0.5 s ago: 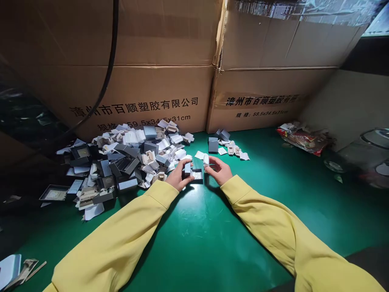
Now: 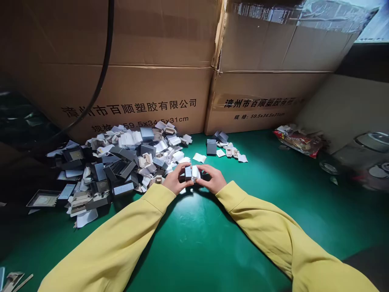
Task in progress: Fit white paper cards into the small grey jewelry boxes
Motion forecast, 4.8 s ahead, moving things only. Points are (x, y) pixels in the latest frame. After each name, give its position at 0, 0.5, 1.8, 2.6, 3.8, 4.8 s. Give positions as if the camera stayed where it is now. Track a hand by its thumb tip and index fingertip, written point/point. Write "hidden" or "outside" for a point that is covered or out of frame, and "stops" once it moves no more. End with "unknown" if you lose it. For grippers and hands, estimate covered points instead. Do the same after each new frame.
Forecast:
white folded box insert: (196, 172) (196, 175) (197, 177) (198, 178) (200, 181) (203, 183)
right hand: (196, 180)/(194, 168) (195, 182)/(193, 169) (198, 184)/(194, 174) (196, 185)/(195, 173) (194, 185)/(193, 180) (195, 186)/(196, 184)

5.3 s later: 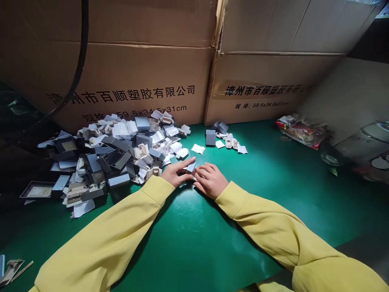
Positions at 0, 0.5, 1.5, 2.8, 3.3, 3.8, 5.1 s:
grey hinged jewelry box: (191, 169) (196, 172) (184, 160) (186, 158) (182, 158) (185, 164) (193, 162)
white folded box insert: (200, 176) (200, 178) (190, 167) (188, 167) hidden hidden (195, 170)
left hand: (194, 176)/(195, 158) (194, 177)/(197, 160) (186, 163)/(186, 156) (186, 160)/(189, 155) (186, 162)/(186, 153) (188, 166)/(188, 151) (189, 165)/(194, 157)
right hand: (194, 184)/(191, 176) (199, 171)/(196, 163) (192, 169)/(190, 161) (185, 177)/(185, 163) (190, 174)/(183, 165) (190, 166)/(190, 165) (193, 163)/(193, 161)

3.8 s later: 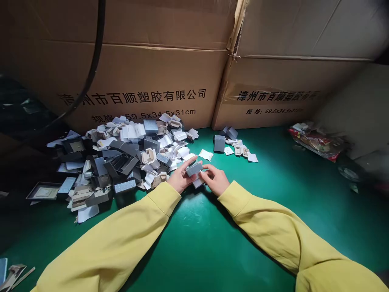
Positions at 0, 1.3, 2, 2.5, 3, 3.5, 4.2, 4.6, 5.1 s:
grey hinged jewelry box: (195, 173) (203, 171) (205, 173) (205, 171) (208, 167) (217, 164) (231, 151) (220, 147) (220, 147)
grey hinged jewelry box: (164, 160) (164, 160) (164, 160) (164, 160) (164, 160) (164, 160) (164, 160) (164, 160) (179, 166)
left hand: (198, 175)/(196, 157) (199, 173)/(202, 164) (203, 177)/(200, 169) (202, 175)/(198, 166) (203, 177)/(197, 164) (213, 173)/(209, 160) (230, 160)/(240, 145) (202, 177)/(209, 171) (161, 163)/(166, 160)
right hand: (199, 174)/(199, 172) (202, 171)/(201, 168) (205, 172)/(202, 173) (208, 172)/(206, 173) (203, 175)/(204, 166) (210, 171)/(208, 163) (241, 154)/(245, 140) (229, 166)/(225, 162) (211, 163)/(216, 174)

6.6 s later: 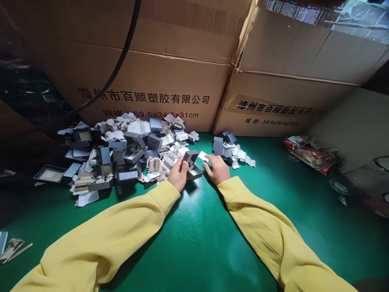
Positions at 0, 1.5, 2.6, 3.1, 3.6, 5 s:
flat white paper card: (204, 157) (198, 164) (194, 166) hidden hidden hidden
right hand: (204, 163)/(203, 158) (202, 163)/(201, 158) (196, 168)/(194, 168) stops

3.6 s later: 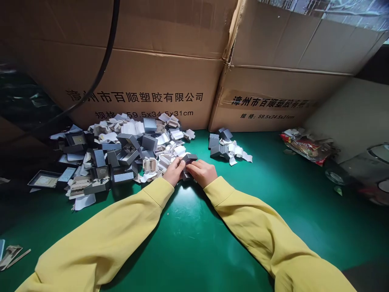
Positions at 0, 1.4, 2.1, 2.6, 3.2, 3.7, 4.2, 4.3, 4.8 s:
left hand: (186, 161)/(187, 161) (187, 162)/(187, 162) (185, 162)/(184, 160) (184, 162)/(182, 160) (186, 162)/(185, 160) (186, 161)/(186, 160) (179, 162)/(182, 158) stops
right hand: (188, 166)/(187, 168) (189, 167)/(188, 167) (183, 183)/(183, 172) (183, 184)/(183, 173) (188, 166)/(189, 166) (185, 166)/(189, 169) (199, 155)/(195, 155) (193, 154)/(190, 152) (185, 142)/(184, 142)

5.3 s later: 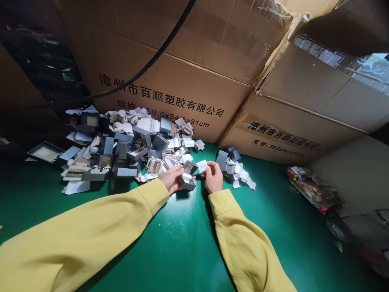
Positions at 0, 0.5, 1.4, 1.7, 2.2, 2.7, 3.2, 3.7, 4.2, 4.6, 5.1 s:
grey hinged jewelry box: (188, 176) (188, 176) (190, 179) (193, 180) (192, 186) (191, 178) (191, 180) (186, 180) (170, 179) (176, 187) (186, 178)
flat white paper card: (187, 178) (187, 177) (188, 180) (191, 182) (191, 187) (189, 182) (187, 183) (184, 184) (167, 182) (173, 188) (183, 179)
white paper lid card: (202, 166) (198, 171) (192, 170) (195, 173) (194, 177) (192, 171) (192, 175) (188, 173) (168, 170) (174, 176) (185, 169)
white folded box insert: hidden hidden hidden hidden hidden hidden hidden hidden (181, 163) (189, 164) (200, 175)
left hand: (186, 170)/(187, 167) (188, 170)/(186, 170) (189, 172)/(189, 171) (193, 174)/(192, 173) (193, 181)/(191, 179) (189, 175)/(189, 171) (191, 179)/(188, 175) (186, 177)/(184, 173) (163, 175)/(166, 171) (170, 180)/(177, 178) (181, 169)/(190, 169)
right hand: (207, 167)/(206, 164) (205, 172)/(204, 164) (196, 173)/(192, 172) (198, 173)/(197, 170) (197, 176)/(199, 179) (183, 199)/(191, 183) (181, 197)/(187, 190) (176, 199)/(184, 192) (172, 167)/(172, 166) (196, 165)/(196, 169) (207, 169)/(207, 173)

